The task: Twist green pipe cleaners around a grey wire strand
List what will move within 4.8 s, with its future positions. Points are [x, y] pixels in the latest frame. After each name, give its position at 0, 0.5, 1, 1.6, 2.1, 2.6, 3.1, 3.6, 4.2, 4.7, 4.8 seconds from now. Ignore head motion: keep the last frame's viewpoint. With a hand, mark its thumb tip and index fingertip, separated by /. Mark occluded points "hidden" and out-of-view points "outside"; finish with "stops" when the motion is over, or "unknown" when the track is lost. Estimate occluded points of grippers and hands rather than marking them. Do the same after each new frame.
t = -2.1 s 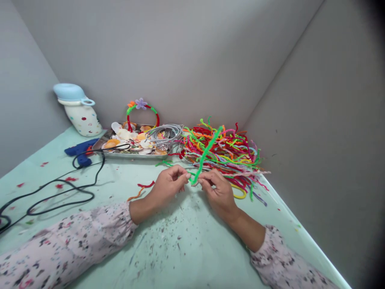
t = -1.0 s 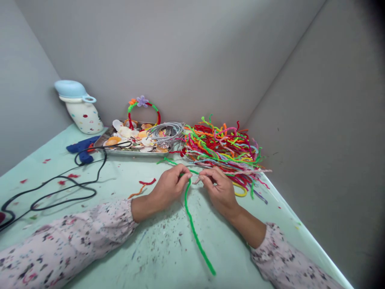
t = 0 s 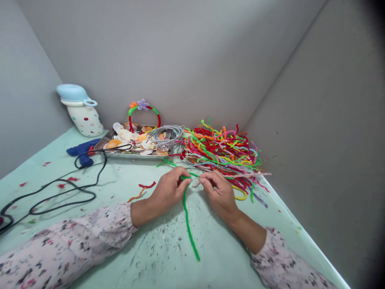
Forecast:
green pipe cleaner: [187, 220] [187, 219] [188, 214] [190, 210] [190, 209] [190, 209] [193, 174] [194, 174] [198, 173] [208, 167] [209, 170]
left hand: [189, 180]/[190, 179] [189, 181]/[191, 179] [188, 180]/[190, 180] [188, 180]/[189, 181] [191, 176]/[189, 174] [189, 173]/[187, 175] [188, 174]/[186, 171] [190, 175]/[189, 182] stops
right hand: [202, 179]/[199, 180] [202, 179]/[200, 180] [202, 180]/[199, 180] [202, 180]/[199, 181] [201, 179]/[200, 179] [199, 180]/[196, 181] [198, 181]/[196, 181] [199, 181]/[196, 181] [198, 182]/[194, 177] [201, 183]/[202, 162] [203, 182]/[205, 162]

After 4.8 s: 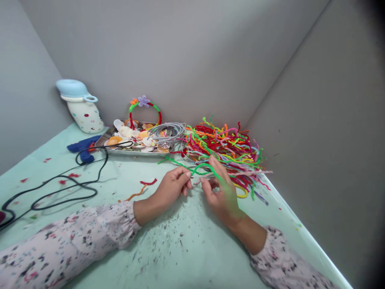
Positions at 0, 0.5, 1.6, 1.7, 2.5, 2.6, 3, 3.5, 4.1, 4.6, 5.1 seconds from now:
green pipe cleaner: [211, 168] [217, 162] [218, 160] [218, 161] [222, 171] [222, 172] [220, 175] [218, 176] [215, 201] [214, 204] [214, 205]
left hand: [193, 173]/[192, 180] [193, 173]/[193, 177] [192, 174]/[192, 172] [191, 174]/[192, 172] [191, 172]/[194, 171] [191, 172]/[194, 171] [192, 169]/[189, 178] [192, 177]/[190, 179] [191, 177]/[190, 181] [193, 175]/[192, 178] [193, 175]/[192, 177]
right hand: [204, 180]/[207, 160] [205, 177]/[202, 172] [205, 176]/[203, 175] [205, 176]/[203, 175] [205, 174]/[203, 175] [205, 174]/[202, 175] [201, 178]/[199, 180] [201, 180]/[198, 181] [203, 177]/[201, 179] stops

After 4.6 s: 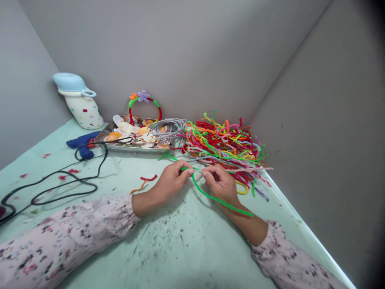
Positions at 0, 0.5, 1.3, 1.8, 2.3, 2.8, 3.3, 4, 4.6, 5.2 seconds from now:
green pipe cleaner: [215, 199] [215, 200] [211, 198] [211, 199] [206, 184] [207, 186] [209, 190] [195, 170] [197, 166] [199, 165]

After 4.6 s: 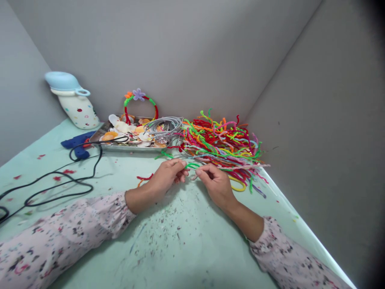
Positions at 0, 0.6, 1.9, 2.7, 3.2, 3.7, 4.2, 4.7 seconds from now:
green pipe cleaner: [194, 165] [196, 163] [204, 160] [217, 174] [211, 188] [205, 190] [200, 189] [196, 192]
right hand: [198, 171]/[197, 174] [199, 171]/[198, 175] [197, 174]/[199, 157] [198, 173]/[196, 172] [199, 173]/[196, 175] [199, 171]/[197, 173] stops

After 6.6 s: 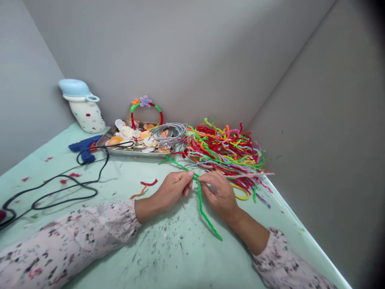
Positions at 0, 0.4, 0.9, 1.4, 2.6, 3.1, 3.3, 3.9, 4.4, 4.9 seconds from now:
green pipe cleaner: [201, 209] [200, 212] [201, 208] [202, 211] [198, 197] [198, 193] [195, 181] stops

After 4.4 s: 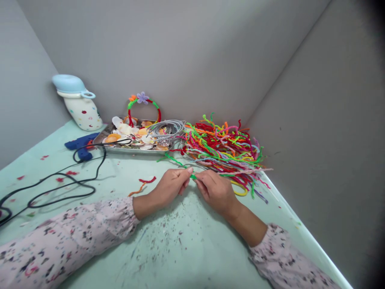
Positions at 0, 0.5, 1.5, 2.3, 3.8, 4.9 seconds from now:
green pipe cleaner: [193, 177] [194, 178] [193, 176] [193, 175] [197, 173] [212, 157]

